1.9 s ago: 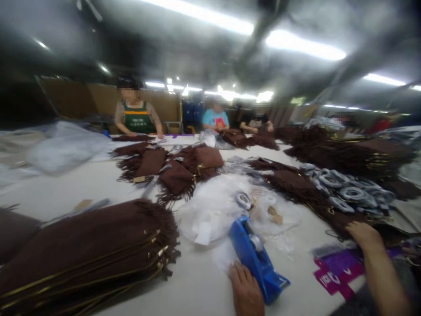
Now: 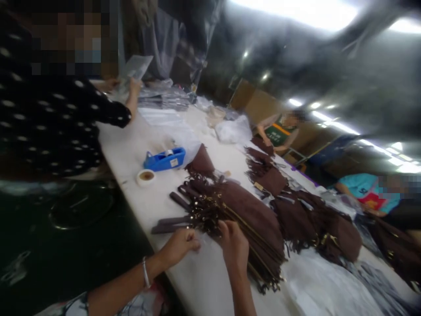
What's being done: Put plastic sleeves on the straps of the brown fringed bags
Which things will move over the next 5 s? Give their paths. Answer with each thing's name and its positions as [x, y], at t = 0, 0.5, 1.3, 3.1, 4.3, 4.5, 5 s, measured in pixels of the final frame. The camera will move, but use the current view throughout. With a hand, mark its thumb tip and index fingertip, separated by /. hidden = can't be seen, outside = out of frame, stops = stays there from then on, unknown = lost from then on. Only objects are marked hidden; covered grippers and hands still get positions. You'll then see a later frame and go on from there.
clear plastic sleeve: [203, 243] [199, 230] [209, 228] [216, 229] [221, 212] [220, 219] [218, 226]
left hand: [202, 243]/[198, 246] [194, 234]/[192, 237] [208, 231]/[203, 235] [219, 215]/[217, 219] [228, 208]/[224, 216] [225, 217]/[220, 225] [222, 215]/[223, 221]
right hand: [224, 222]/[224, 225] [217, 211]/[217, 218] [218, 213]/[217, 218] [221, 222]/[219, 224] [231, 208]/[227, 208] [231, 215]/[226, 217] [228, 219]/[225, 218]

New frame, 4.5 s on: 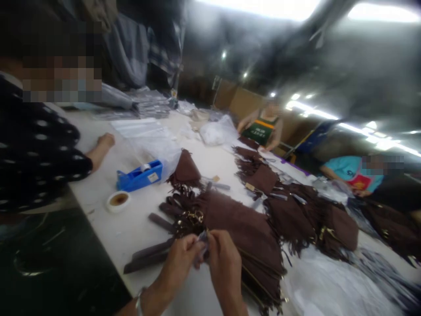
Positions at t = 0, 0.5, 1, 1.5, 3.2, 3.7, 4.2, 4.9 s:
clear plastic sleeve: [202, 245] [199, 255] [203, 254] [203, 245] hidden hidden [198, 250] [195, 252]
right hand: [213, 238]/[209, 240] [211, 244]/[208, 242] [212, 249]/[214, 248] [206, 251]/[205, 246] outside outside unknown

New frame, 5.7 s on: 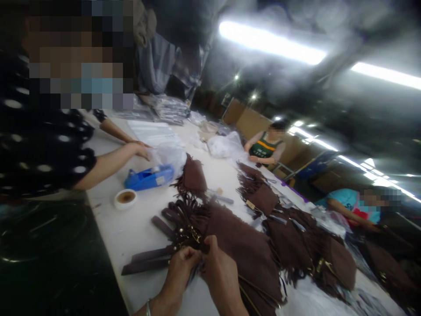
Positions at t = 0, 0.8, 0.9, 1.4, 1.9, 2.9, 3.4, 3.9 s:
clear plastic sleeve: [196, 266] [197, 270] [197, 270] [196, 274] [201, 276] [200, 277] [202, 277] [204, 277]
brown fringed bag with strap: [240, 244] [240, 244] [240, 243] [241, 248] [242, 247] [236, 245] [234, 244] [231, 243]
left hand: [205, 248]/[201, 258] [205, 255]/[203, 257] [205, 255]/[203, 256] [204, 255]/[202, 256] [206, 259]/[203, 259] [211, 263]/[205, 264] unknown
right hand: [210, 261]/[205, 248] [209, 257]/[212, 255] [209, 257]/[212, 256] [209, 258]/[212, 255] [209, 259]/[211, 256] [210, 264]/[204, 265] unknown

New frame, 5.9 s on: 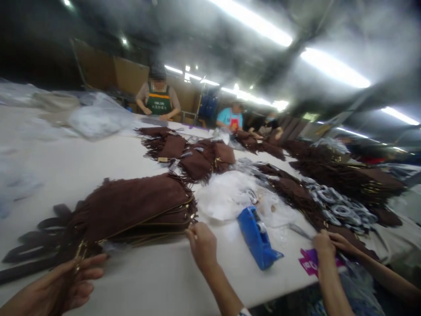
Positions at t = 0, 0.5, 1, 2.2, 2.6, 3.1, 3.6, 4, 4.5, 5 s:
clear plastic sleeve: hidden hidden [222, 230] outside outside outside outside outside outside outside
brown fringed bag with strap: hidden [138, 203] [138, 203] [138, 203] [138, 203] [138, 203] [136, 205] [132, 205] [131, 207] [129, 203]
right hand: [190, 228]/[191, 232] [292, 212]/[287, 209] [267, 216]/[264, 214] [134, 289]/[139, 300] outside outside [56, 307]/[80, 293] [38, 306]/[60, 306] [29, 309]/[51, 308] [30, 313]/[51, 308]

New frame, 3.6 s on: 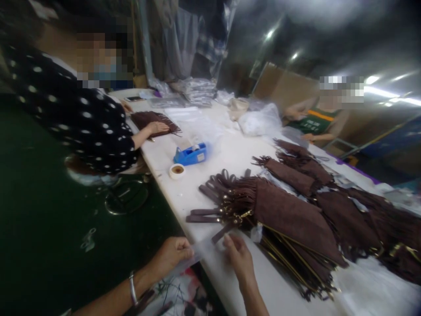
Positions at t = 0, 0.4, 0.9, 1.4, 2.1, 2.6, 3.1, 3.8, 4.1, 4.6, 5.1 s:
clear plastic sleeve: [204, 250] [197, 245] [197, 244] [206, 245] [212, 228] [236, 226] [242, 220] [244, 217] [246, 217] stops
left hand: [195, 251]/[190, 258] [187, 247]/[186, 255] [189, 245]/[189, 251] [205, 244]/[207, 248] [210, 229]/[210, 234] [237, 226]/[239, 231] [244, 220]/[245, 220] [244, 217]/[244, 222] [246, 217]/[247, 220] [248, 214]/[248, 214] [245, 214]/[245, 217]
right hand: [226, 236]/[227, 238] [224, 228]/[225, 237] [223, 225]/[223, 233] [223, 228]/[223, 233] [248, 216]/[246, 214] [251, 220]/[246, 217] [251, 225]/[248, 219] [256, 221]/[252, 217] [255, 222]/[251, 217] [252, 221]/[248, 218] [250, 220]/[247, 216]

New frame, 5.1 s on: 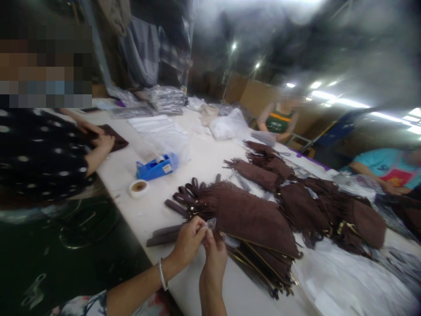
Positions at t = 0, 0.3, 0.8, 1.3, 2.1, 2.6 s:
clear plastic sleeve: [210, 227] [209, 227] [207, 229] [207, 229] [206, 235] [205, 234]
right hand: [211, 232]/[211, 227] [211, 226]/[211, 223] [207, 238]/[208, 237] [207, 237]/[207, 238] [208, 236]/[208, 238] [206, 233]/[204, 236]

